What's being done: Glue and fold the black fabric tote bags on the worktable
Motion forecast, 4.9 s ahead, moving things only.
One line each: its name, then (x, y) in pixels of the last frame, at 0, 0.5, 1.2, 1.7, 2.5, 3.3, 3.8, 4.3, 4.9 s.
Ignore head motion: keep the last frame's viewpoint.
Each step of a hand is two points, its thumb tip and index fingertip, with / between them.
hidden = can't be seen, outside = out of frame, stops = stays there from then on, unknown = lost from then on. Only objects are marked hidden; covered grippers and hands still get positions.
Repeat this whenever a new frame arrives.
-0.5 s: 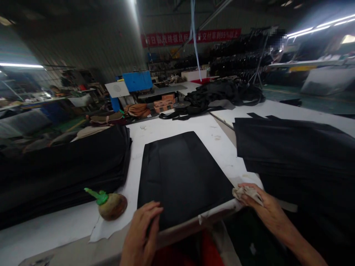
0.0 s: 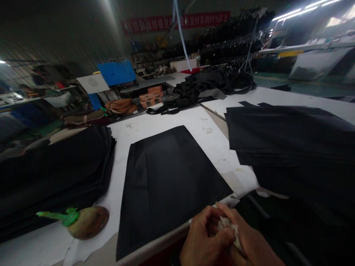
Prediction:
black fabric tote bag panel: (165, 183) (165, 183) (165, 183) (165, 183) (165, 183) (165, 183) (165, 183) (172, 179) (172, 186)
crumpled beige rag: (229, 231) (243, 232) (214, 203) (243, 195) (244, 211) (227, 154) (220, 150) (215, 147) (215, 147)
left hand: (236, 234)/(229, 222) (218, 217)/(221, 213) (205, 191)/(207, 178) (204, 190)/(207, 178) (206, 191)/(206, 178) (190, 180)/(194, 175) (125, 203)/(123, 192) (132, 198)/(129, 194) (132, 210)/(126, 201)
right hand: (226, 241)/(215, 208) (248, 229)/(239, 220) (226, 198)/(215, 205) (245, 192)/(244, 198) (246, 212)/(236, 210) (228, 151)/(226, 148) unknown

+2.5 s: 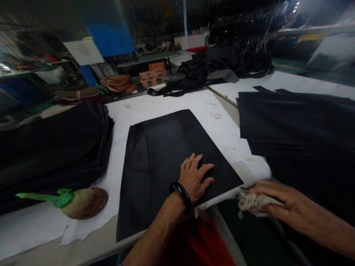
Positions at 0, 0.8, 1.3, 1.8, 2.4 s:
black fabric tote bag panel: (169, 166) (169, 166) (169, 166) (174, 166) (175, 173)
crumpled beige rag: (255, 202) (240, 142) (231, 138) (224, 134) (224, 134)
left hand: (212, 179)/(213, 166) (196, 167)/(201, 162) (124, 186)/(122, 175) (131, 182)/(128, 177) (131, 195)/(125, 185)
right hand: (258, 205)/(245, 202) (242, 138)/(238, 135) unknown

